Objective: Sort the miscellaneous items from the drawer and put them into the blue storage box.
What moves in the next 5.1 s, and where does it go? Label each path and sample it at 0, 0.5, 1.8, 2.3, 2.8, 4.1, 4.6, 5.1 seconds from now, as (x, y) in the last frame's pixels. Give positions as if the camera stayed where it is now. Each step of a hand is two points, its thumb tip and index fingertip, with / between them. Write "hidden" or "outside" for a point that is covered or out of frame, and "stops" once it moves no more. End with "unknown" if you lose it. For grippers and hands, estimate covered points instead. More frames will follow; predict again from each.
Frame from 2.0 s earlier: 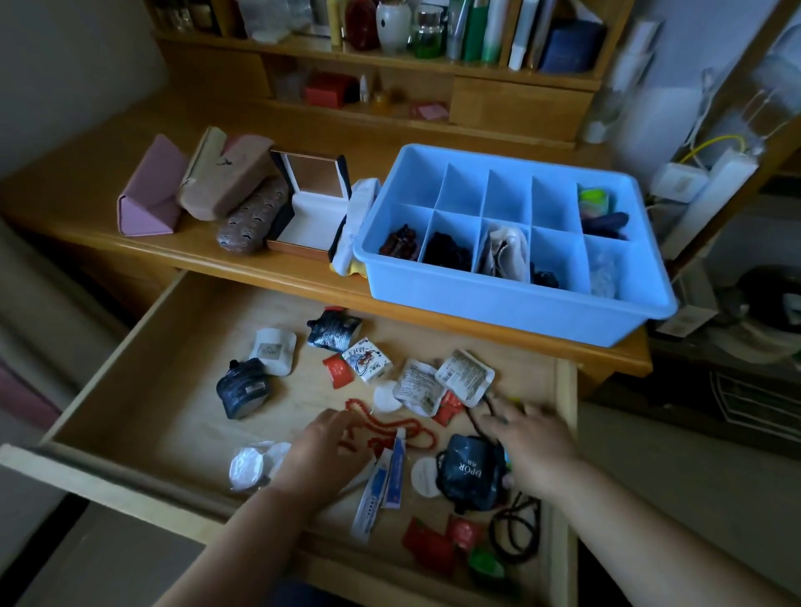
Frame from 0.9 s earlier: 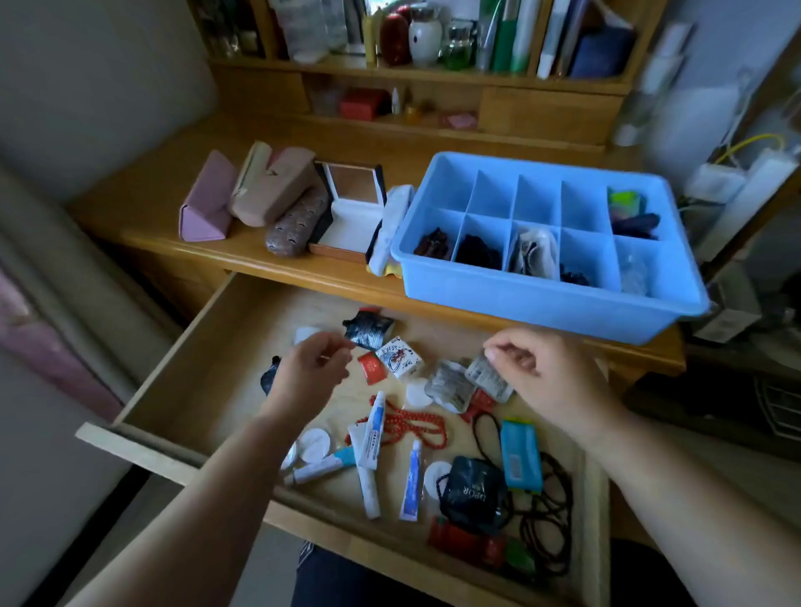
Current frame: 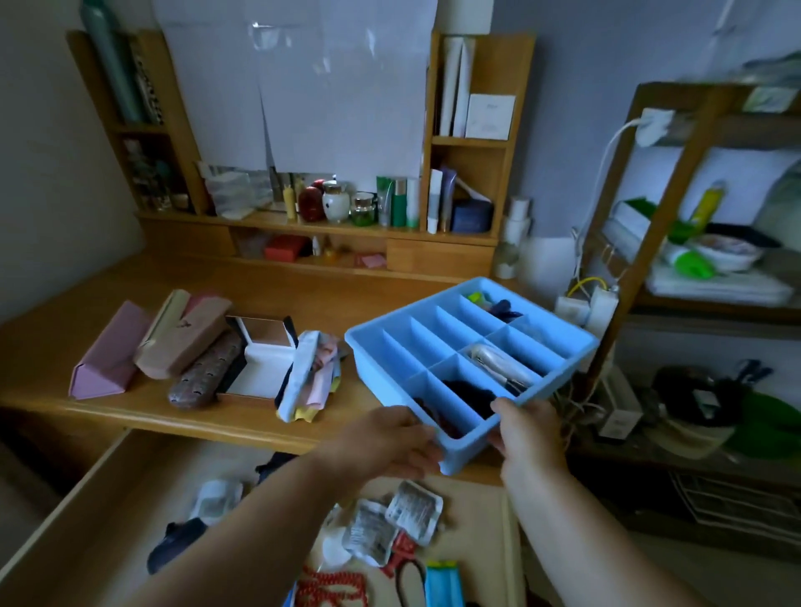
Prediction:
blue divided storage box: (466, 363) (495, 401) (446, 367) stops
silver printed sachet: (370, 532) (370, 532) (370, 532) (370, 532) (376, 530) (519, 389) (524, 402) (524, 402)
silver printed sachet: (414, 511) (414, 511) (414, 511) (414, 511) (414, 511) (463, 529) (581, 421) (536, 408)
teal packet with green end: (443, 584) (443, 584) (443, 584) (438, 603) (444, 584) outside stops
left hand: (429, 431)/(432, 436) (388, 372)/(403, 386) (422, 420)/(428, 427) (289, 589)/(300, 588) (374, 524)/(357, 506) (516, 368)/(503, 373) (472, 365)/(487, 366) (453, 391)/(465, 388)
right hand: (490, 402)/(497, 396) (583, 399)/(570, 384) (553, 396)/(562, 358) (415, 589)/(428, 550) (420, 606)/(430, 565) (480, 525)/(490, 520) (601, 401)/(595, 406) (543, 398)/(524, 406)

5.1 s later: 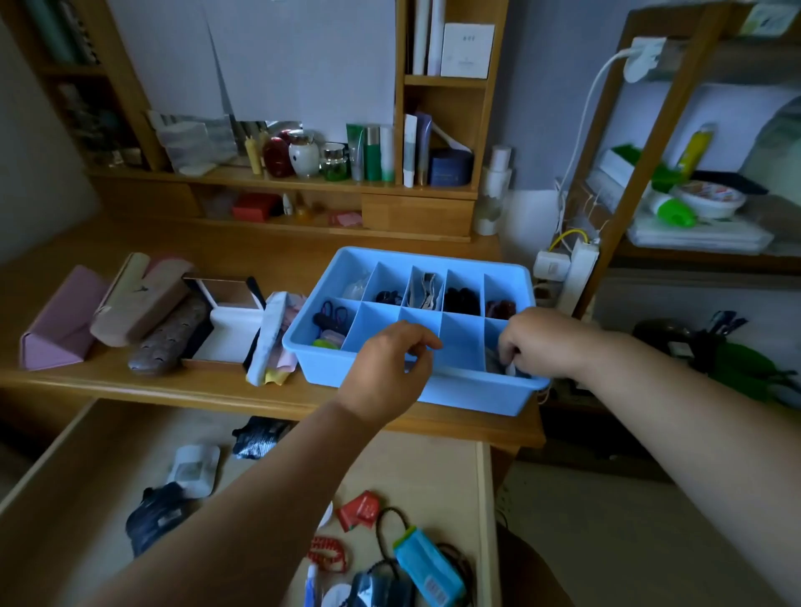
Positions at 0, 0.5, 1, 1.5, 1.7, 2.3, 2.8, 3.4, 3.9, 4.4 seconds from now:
white sachet with label: (194, 469) (194, 469) (196, 465) (244, 467) (342, 501) (485, 340) (503, 340) (503, 345) (497, 351) (512, 362)
left hand: (424, 348)/(436, 344) (272, 535)/(291, 533) (216, 469)/(181, 440) (243, 474)/(239, 473) (327, 511)/(340, 489) (312, 520)/(327, 495) (318, 521)/(333, 498) (316, 522)/(335, 500) (335, 510)/(350, 489) (487, 349)/(488, 354)
right hand: (517, 353)/(499, 362) (469, 383)/(450, 377) (346, 585)/(335, 539) (346, 506)/(339, 498) (347, 470)/(328, 500) (483, 344)/(484, 333) (504, 335)/(501, 324) (484, 362)/(496, 352) (501, 340)/(488, 345) (500, 350)/(511, 352)

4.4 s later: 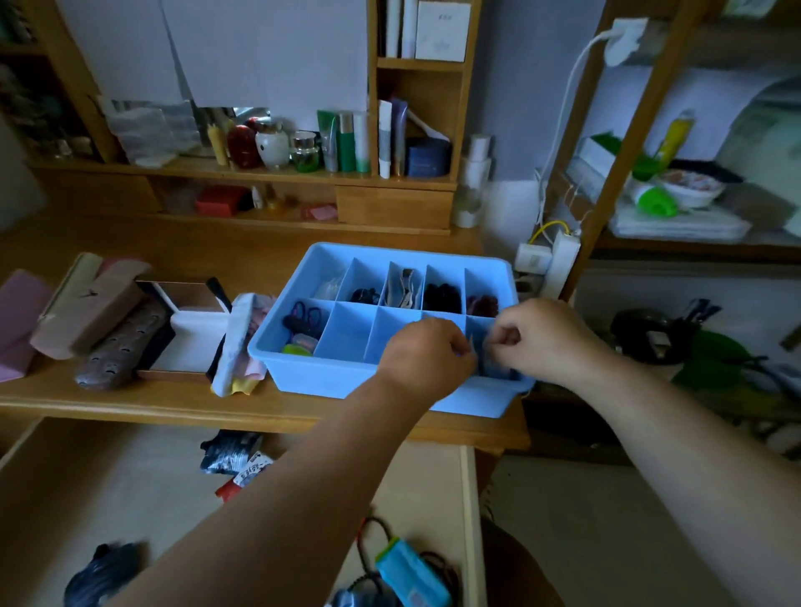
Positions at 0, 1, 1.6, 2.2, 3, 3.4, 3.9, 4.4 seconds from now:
white sachet with label: (496, 363) (507, 306) (495, 326) (483, 343) stops
dark spouted pouch: (103, 573) (103, 573) (103, 573) (102, 581) (308, 511) (386, 434) (453, 341) (446, 344)
dark spouted pouch: (230, 452) (230, 452) (230, 452) (230, 452) (244, 450) (205, 473) (380, 352) (426, 335)
left hand: (470, 349)/(471, 355) (468, 315)/(456, 288) (389, 421)/(404, 402) (125, 571)/(73, 562) (231, 454)/(244, 421) (220, 475)/(206, 466) (372, 341)/(371, 331) (435, 326)/(435, 314)
right hand: (483, 350)/(494, 352) (521, 276)/(516, 277) (465, 310)/(466, 305) (267, 555)/(267, 522) (314, 518)/(304, 496) (383, 451)/(383, 411) (435, 347)/(444, 334) (455, 338)/(456, 345)

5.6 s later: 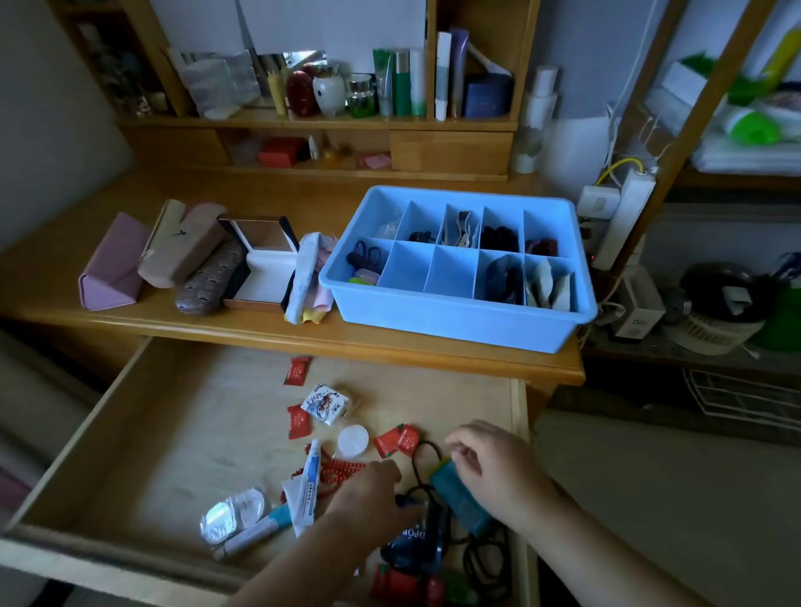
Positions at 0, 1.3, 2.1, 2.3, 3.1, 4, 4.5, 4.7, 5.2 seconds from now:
dark pouch with white lettering: (416, 532) (508, 222) (498, 280) stops
white tube with blue print: (309, 482) (309, 482) (309, 482) (310, 477) (315, 460) (456, 259) (435, 284) stops
plain white tube: (295, 504) (295, 504) (295, 504) (295, 504) (295, 504) (311, 529) (313, 458) (361, 440) (411, 355)
teal packet with green end: (461, 497) (461, 497) (461, 497) (461, 497) (455, 440) (433, 461) stops
left hand: (427, 508)/(402, 482) (473, 222)/(486, 216) (436, 269)/(467, 254) (363, 411)/(382, 410) (300, 467)/(297, 476) (311, 509)/(299, 495) (332, 468)/(328, 490) (372, 465)/(349, 485) (336, 523)/(321, 506)
right hand: (454, 446)/(442, 441) (549, 255)/(547, 235) (525, 285)/(520, 278) (454, 398)/(449, 399) (449, 446)/(437, 410) (463, 259)/(453, 252) (372, 383)/(371, 378) (341, 435)/(346, 431) (435, 275)/(453, 283)

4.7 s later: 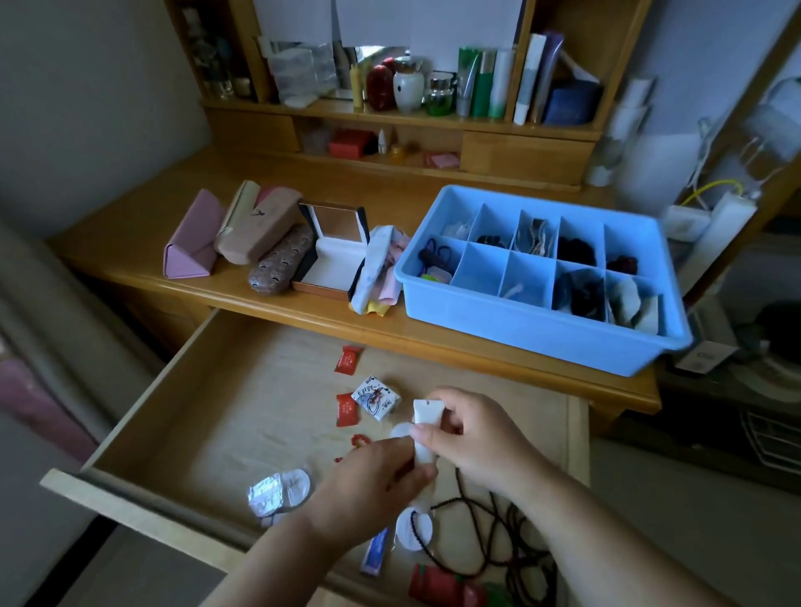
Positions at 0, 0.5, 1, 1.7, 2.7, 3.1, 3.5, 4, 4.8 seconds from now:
plain white tube: (425, 438) (480, 360) (525, 296) stops
small blue tube: (376, 551) (383, 529) (426, 424) hidden hidden hidden hidden hidden hidden
white tube with teal cap: hidden (287, 520) (287, 520) (313, 526) (468, 365) (541, 290) stops
teal packet with green end: (511, 471) (511, 471) (511, 471) (511, 471) (511, 471) (511, 471) (504, 479) (496, 500) (496, 479)
small green packet: (500, 603) (500, 603) (500, 603) (500, 603) (500, 603) (500, 603) (500, 603) (500, 603) outside
left hand: (433, 465)/(407, 481) (379, 516)/(364, 497) (411, 446)/(428, 467) (320, 520)/(309, 495) (342, 447)/(353, 445) (425, 512)/(435, 484) (398, 487)/(405, 476) (479, 603)/(483, 572) (504, 592)/(499, 579)
right hand: (408, 430)/(414, 427) (514, 282)/(530, 291) (393, 492)/(380, 424) (510, 275)/(521, 295) (506, 273)/(518, 293) (489, 439)/(486, 437) (524, 495)/(499, 442) (493, 517)/(486, 479) (488, 493)/(487, 454)

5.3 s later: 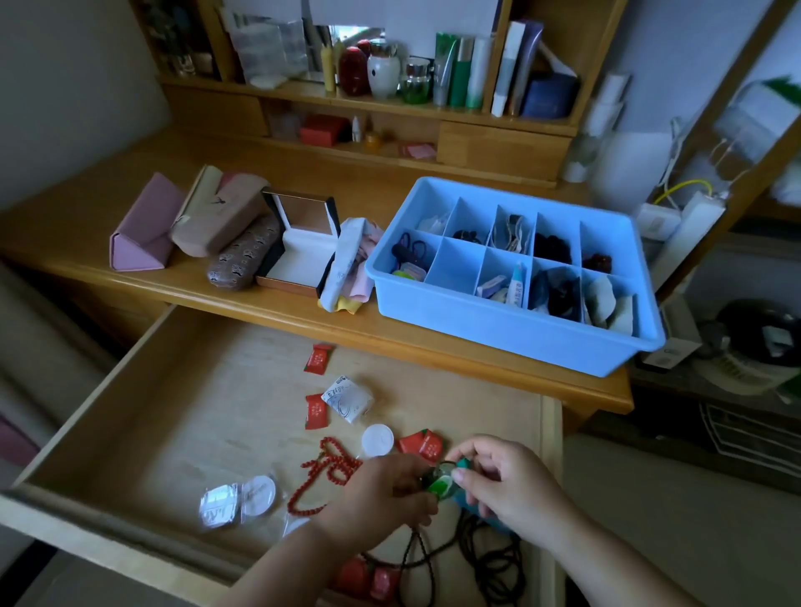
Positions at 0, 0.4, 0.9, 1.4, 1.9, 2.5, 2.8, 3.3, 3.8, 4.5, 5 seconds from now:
blue divided storage box: (513, 272) (513, 272) (516, 269) (534, 275) (524, 270) stops
small green packet: (444, 482) (514, 251) (502, 281) stops
wrapped white round disc: (377, 441) (377, 441) (377, 441) (377, 441) (377, 441) (377, 441) (381, 452) (427, 411) (453, 250) (458, 293) (458, 293)
white patterned square packet: (347, 398) (347, 398) (347, 398) (347, 398) (356, 406) (303, 421) stops
left hand: (431, 502)/(435, 492) (338, 441)/(342, 420) (307, 449)/(318, 431) (288, 448)/(300, 434) (337, 411)/(366, 369) (367, 445)/(377, 407) (382, 461)/(381, 424) (399, 420)/(406, 425) (332, 435)/(336, 426) (312, 542)/(305, 518) (311, 523)/(306, 513)
right hand: (452, 472)/(445, 467) (516, 245)/(519, 238) (488, 309)/(492, 300) (510, 311)/(517, 306) (467, 403)/(463, 379) (425, 482)/(423, 473) (458, 456)/(455, 455) (435, 414)/(430, 412) (468, 259)/(466, 261) (451, 263)/(454, 274) (373, 435)/(372, 432)

